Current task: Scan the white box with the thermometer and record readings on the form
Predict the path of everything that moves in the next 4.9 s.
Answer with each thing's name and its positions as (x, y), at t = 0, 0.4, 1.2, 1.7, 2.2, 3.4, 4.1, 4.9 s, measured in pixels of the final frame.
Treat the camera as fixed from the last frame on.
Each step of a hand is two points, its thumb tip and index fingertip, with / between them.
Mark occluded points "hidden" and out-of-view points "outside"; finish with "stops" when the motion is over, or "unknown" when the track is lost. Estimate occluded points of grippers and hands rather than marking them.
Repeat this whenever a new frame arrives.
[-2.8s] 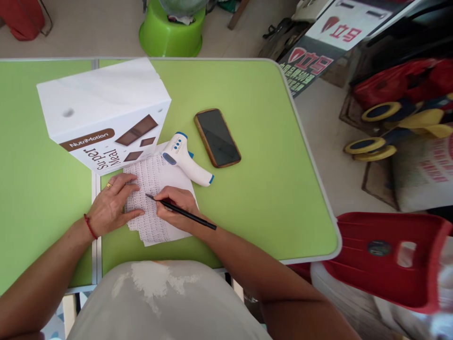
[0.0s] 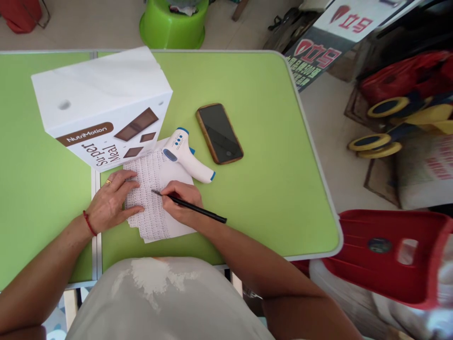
white NutriMotion box: (103, 108) (103, 108) (106, 111) (105, 116) (131, 140) (129, 138) (128, 137) (90, 111)
white and blue infrared thermometer: (187, 156) (187, 156) (187, 156) (188, 147) (161, 197) (159, 195) (158, 194) (184, 160)
black pen: (189, 206) (190, 212) (163, 204) stops
left hand: (144, 206)/(140, 187) (144, 206)/(140, 187) (114, 172)/(73, 138) (113, 166)/(73, 132) (120, 177)/(94, 146) (121, 179)/(96, 147) (120, 177)/(97, 147) (108, 165)/(77, 141)
right hand: (166, 196)/(162, 200) (166, 196)/(162, 199) (179, 179)/(167, 169) (185, 168)/(192, 146) (152, 221)/(152, 207) (152, 217)/(150, 209) (151, 217)/(154, 210) (181, 173)/(186, 153)

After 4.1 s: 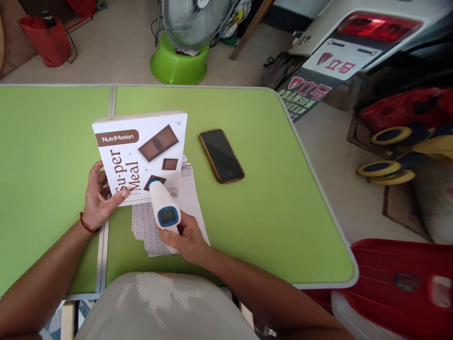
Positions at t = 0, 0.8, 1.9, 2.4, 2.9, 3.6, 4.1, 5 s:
white NutriMotion box: (140, 157) (110, 134) (125, 132) stops
white and blue infrared thermometer: (166, 211) (190, 179) (199, 179) stops
black pen: (169, 221) (169, 221) (170, 221) (185, 205) (201, 211) (194, 213) (193, 213) (197, 216)
left hand: (129, 192)/(111, 163) (120, 180)/(94, 157) (134, 199)/(116, 184) (149, 217)/(148, 191) stops
right hand: (158, 232)/(160, 226) (187, 191)/(192, 172) (162, 214)/(165, 199) (177, 206)/(178, 186) (172, 203)/(168, 201) (169, 205)/(165, 205) (169, 204)/(165, 205) (171, 207)/(168, 210)

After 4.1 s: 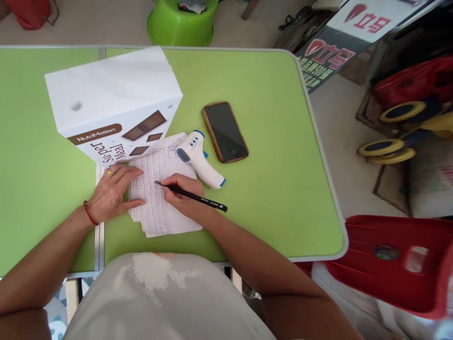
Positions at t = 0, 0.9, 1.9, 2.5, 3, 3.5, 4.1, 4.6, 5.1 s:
black pen: (191, 195) (195, 198) (194, 199) (195, 198) (196, 198) (198, 198) (190, 206) (195, 201) (194, 202)
right hand: (166, 187)/(162, 188) (168, 190)/(165, 193) (167, 192)/(164, 195) (169, 191)/(165, 193) (168, 191)/(165, 194) (170, 191)/(167, 194) (163, 192)/(162, 196) (163, 187)/(168, 199) (163, 187)/(171, 201)

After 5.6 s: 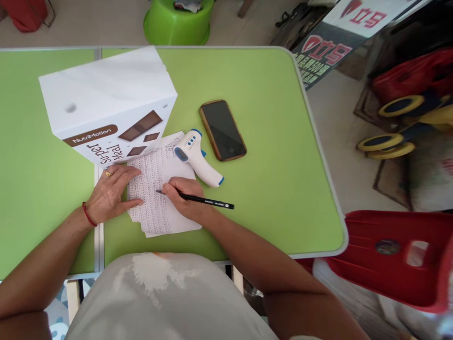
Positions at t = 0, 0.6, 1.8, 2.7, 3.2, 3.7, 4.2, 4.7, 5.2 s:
white NutriMotion box: (108, 105) (108, 105) (108, 105) (108, 105) (109, 108) (108, 113) (127, 141) stops
white and blue infrared thermometer: (197, 158) (197, 158) (197, 158) (197, 158) (197, 158) (192, 151) (179, 171) (161, 197) (161, 197)
black pen: (195, 198) (196, 199) (199, 196) (188, 202) (170, 199) stops
left hand: (145, 201)/(142, 174) (145, 201)/(142, 174) (145, 201)/(142, 173) (142, 196)/(141, 174) (118, 168)/(79, 136) (116, 166)/(92, 142) (119, 175)/(110, 153) (119, 176)/(113, 158) (119, 175)/(114, 157)
right hand: (164, 185)/(171, 198) (165, 183)/(170, 197) (168, 180)/(173, 195) (163, 185)/(162, 187) (180, 175)/(167, 171) (187, 166)/(196, 147) unknown

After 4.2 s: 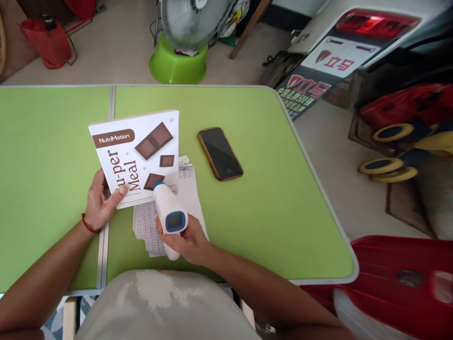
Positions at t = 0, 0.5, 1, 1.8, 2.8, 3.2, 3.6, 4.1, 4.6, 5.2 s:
white NutriMotion box: (135, 158) (138, 158) (138, 158) (138, 158) (137, 158) (137, 157) (136, 156) (124, 139) (119, 136) (118, 134)
white and blue infrared thermometer: (182, 187) (165, 210) (165, 210) (166, 210) (165, 211) (165, 212) (164, 210) (176, 189) (189, 175) (195, 178)
left hand: (126, 188)/(119, 168) (127, 189)/(122, 173) (127, 188)/(122, 172) (127, 189)/(122, 172) (126, 188)/(121, 172) (126, 190)/(115, 162) (126, 191)/(108, 158) (124, 183)/(101, 157) (121, 179)/(100, 155) (120, 179)/(96, 155)

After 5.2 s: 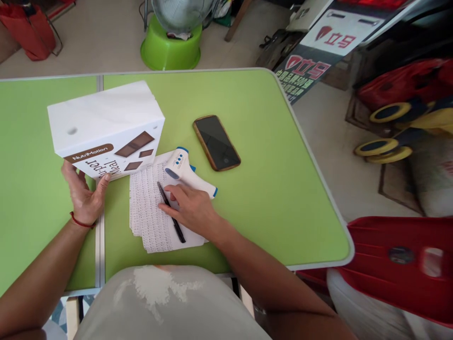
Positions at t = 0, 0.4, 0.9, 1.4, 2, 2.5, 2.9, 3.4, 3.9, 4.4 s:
black pen: (171, 212) (168, 202) (195, 205) (184, 203) (185, 201) (187, 202) stops
left hand: (112, 176)/(84, 153) (117, 189)/(83, 176) (139, 203)/(142, 191) (141, 209)/(146, 198) (142, 209)/(146, 198) unknown
right hand: (162, 202)/(164, 194) (173, 195)/(158, 187) (171, 192)/(162, 188) (161, 194)/(156, 195) (163, 192)/(157, 193) (163, 194)/(158, 195) (164, 192)/(159, 193) (163, 195)/(158, 197) stops

